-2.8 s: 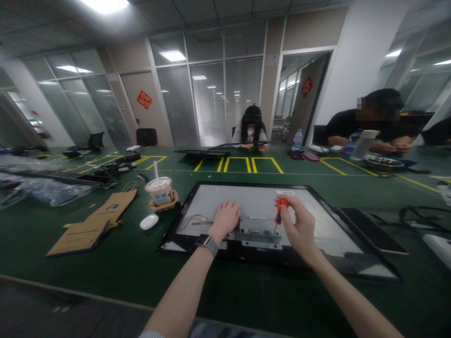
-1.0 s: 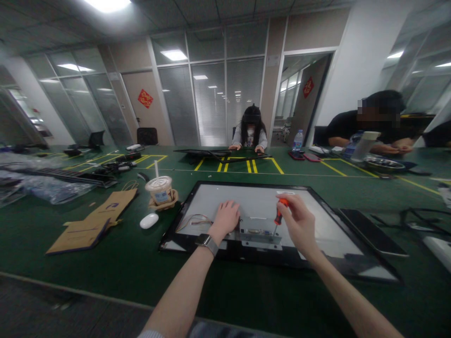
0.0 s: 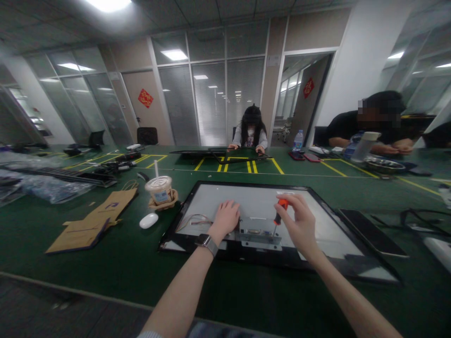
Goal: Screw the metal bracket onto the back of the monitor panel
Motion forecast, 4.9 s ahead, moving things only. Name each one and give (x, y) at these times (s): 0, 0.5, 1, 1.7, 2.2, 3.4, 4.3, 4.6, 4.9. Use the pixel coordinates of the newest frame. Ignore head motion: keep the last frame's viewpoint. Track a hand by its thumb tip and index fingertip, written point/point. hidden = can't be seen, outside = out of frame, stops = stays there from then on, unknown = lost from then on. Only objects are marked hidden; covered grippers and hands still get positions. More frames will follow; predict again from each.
right hand: (277, 204)/(277, 199) (280, 203)/(275, 199) (284, 202)/(278, 198) (282, 205)/(275, 196) (287, 202)/(277, 195) (281, 204)/(273, 195) (287, 202)/(278, 195) (280, 205)/(277, 199) (284, 204)/(276, 197)

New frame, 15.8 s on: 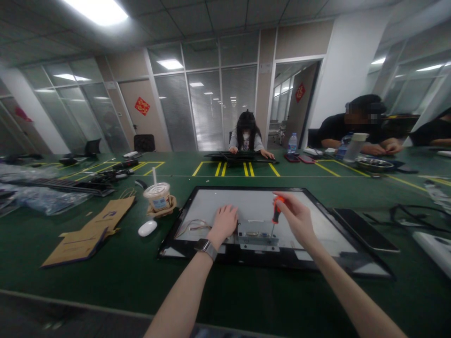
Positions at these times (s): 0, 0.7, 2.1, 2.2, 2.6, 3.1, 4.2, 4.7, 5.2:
orange-handled screwdriver: (276, 213) (277, 214) (266, 214) (265, 214) (263, 215) (262, 217) (257, 220) stops
right hand: (277, 200)/(273, 195) (277, 202)/(272, 197) (269, 207)/(271, 200) (267, 209)/(270, 201) (266, 209)/(268, 202) (264, 212)/(265, 203) (262, 210)/(259, 211) (264, 209)/(257, 209) (266, 206)/(259, 205)

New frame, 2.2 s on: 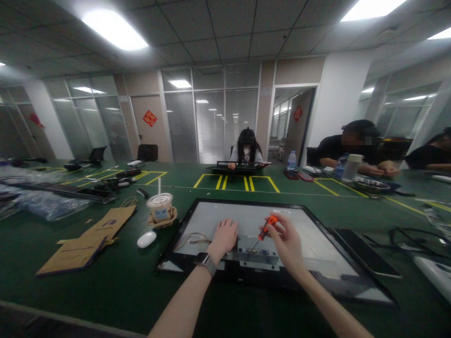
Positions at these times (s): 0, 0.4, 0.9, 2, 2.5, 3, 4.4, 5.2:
orange-handled screwdriver: (266, 230) (264, 231) (262, 233) (257, 235) (258, 235) (258, 233) stops
right hand: (268, 225)/(270, 217) (266, 225)/(268, 218) (264, 228)/(266, 219) (263, 225)/(260, 227) (264, 224)/(258, 224) (267, 222)/(260, 220) (264, 225)/(259, 224) (263, 224)/(260, 219)

